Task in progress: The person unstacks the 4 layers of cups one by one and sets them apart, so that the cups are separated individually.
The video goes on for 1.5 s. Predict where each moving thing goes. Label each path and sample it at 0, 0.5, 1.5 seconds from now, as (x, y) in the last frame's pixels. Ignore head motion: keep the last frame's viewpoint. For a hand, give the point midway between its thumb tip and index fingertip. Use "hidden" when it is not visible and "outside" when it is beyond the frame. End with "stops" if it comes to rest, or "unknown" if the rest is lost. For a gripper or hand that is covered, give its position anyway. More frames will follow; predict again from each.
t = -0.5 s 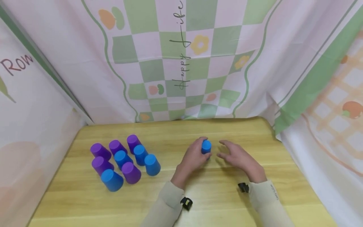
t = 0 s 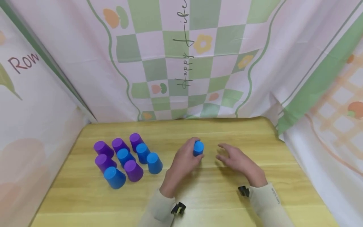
blue plastic cup: (198, 149) (187, 158) (157, 174)
left hand: (209, 147) (199, 156) (168, 174)

